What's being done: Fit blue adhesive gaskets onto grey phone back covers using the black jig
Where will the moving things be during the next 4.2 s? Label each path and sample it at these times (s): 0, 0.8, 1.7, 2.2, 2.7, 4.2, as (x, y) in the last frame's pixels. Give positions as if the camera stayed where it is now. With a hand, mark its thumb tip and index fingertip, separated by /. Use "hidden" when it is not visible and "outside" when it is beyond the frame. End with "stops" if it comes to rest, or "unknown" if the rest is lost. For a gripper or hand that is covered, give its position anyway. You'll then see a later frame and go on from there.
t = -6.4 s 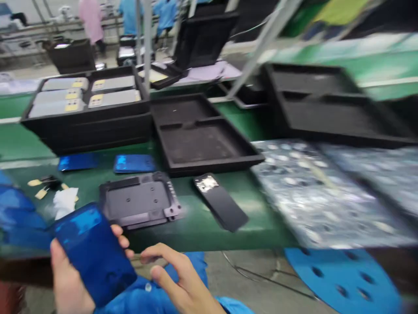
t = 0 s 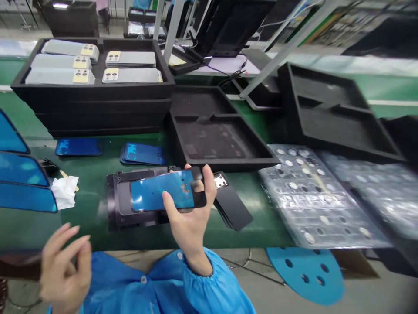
grey phone back cover: (232, 201) (228, 187) (199, 222) (133, 257) hidden (153, 192)
blue adhesive gasket: (167, 190) (151, 191) (151, 190) (151, 190) (151, 190) hidden
left hand: (98, 235)/(101, 232) (143, 214)/(143, 191) (181, 253)/(135, 197) unknown
right hand: (166, 191)/(203, 165) (226, 191)/(230, 182) (181, 257)/(224, 214) (220, 303)/(193, 281) unknown

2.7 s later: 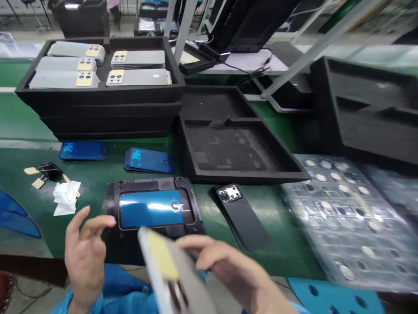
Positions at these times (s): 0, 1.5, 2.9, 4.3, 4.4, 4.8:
left hand: (99, 236)/(88, 208) (126, 206)/(109, 186) (126, 206)/(112, 198) (160, 235)/(166, 218) (160, 235)/(165, 219) (147, 242)/(152, 219)

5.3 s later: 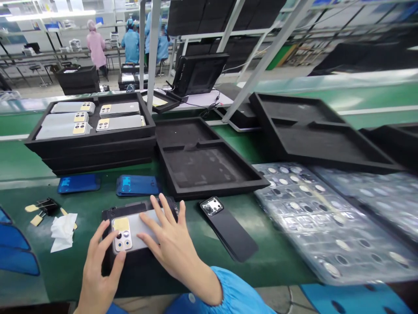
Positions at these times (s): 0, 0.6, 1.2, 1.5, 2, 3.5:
grey phone back cover: (140, 230) (141, 231) (133, 205) (98, 191) (139, 166) (174, 183)
blue adhesive gasket: hidden hidden hidden (98, 191) (139, 166) (174, 184)
left hand: (117, 250)/(115, 232) (106, 253)/(106, 244) (82, 247)/(48, 229) (83, 206)/(94, 168) (148, 175)/(99, 144) (171, 186)/(174, 187)
right hand: (135, 235)/(139, 216) (155, 221)/(152, 210) (163, 206)/(170, 209) (146, 221)/(133, 224) (167, 191)/(158, 198) (186, 170)/(183, 172)

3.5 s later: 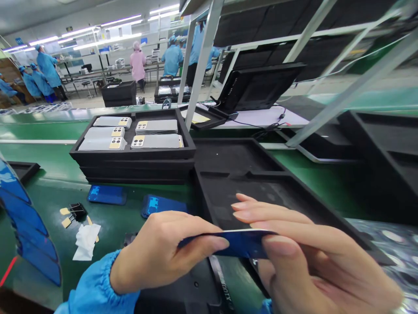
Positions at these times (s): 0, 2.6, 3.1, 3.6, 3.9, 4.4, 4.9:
grey phone back cover: (232, 242) (227, 235) (159, 207) (153, 192) (152, 193) (151, 192) (148, 189)
blue adhesive gasket: (232, 244) (227, 235) (159, 207) (153, 192) (152, 193) (151, 192) (148, 189)
left hand: (226, 244)/(227, 241) (199, 219)/(165, 248) (115, 189)/(111, 230) (127, 165)/(124, 193) (129, 166)/(127, 190) (121, 167)/(181, 181) (121, 164)/(173, 180)

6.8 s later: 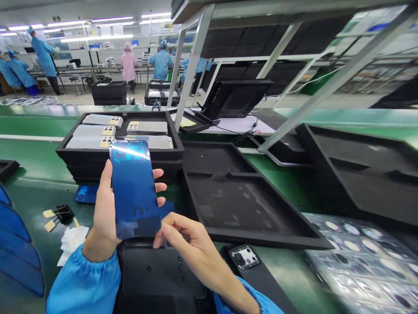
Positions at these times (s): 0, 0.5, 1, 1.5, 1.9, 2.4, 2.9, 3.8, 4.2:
grey phone back cover: (135, 188) (131, 187) (120, 187) hidden (149, 191) (152, 217) (110, 279) stops
blue adhesive gasket: (135, 188) (131, 187) (120, 187) (139, 189) (149, 191) (152, 217) (110, 279) stops
blue adhesive gasket: (20, 275) (20, 275) (20, 275) (20, 275) (20, 275) (20, 275) (34, 278) outside (140, 266)
clear strip of blue gaskets: (13, 240) (13, 240) (13, 240) (13, 240) (13, 240) (13, 240) (20, 169) outside (12, 167)
left hand: (110, 162)/(158, 173) (101, 164)/(145, 164) (66, 182)/(129, 160) (153, 244)/(143, 173) (57, 252)/(61, 179) unknown
right hand: (157, 223)/(162, 244) (157, 221)/(158, 241) (148, 269)/(155, 278) (153, 266)/(175, 193) (169, 218)/(190, 182) (163, 217)/(164, 208) (160, 277)/(160, 264) outside (140, 285)/(164, 255)

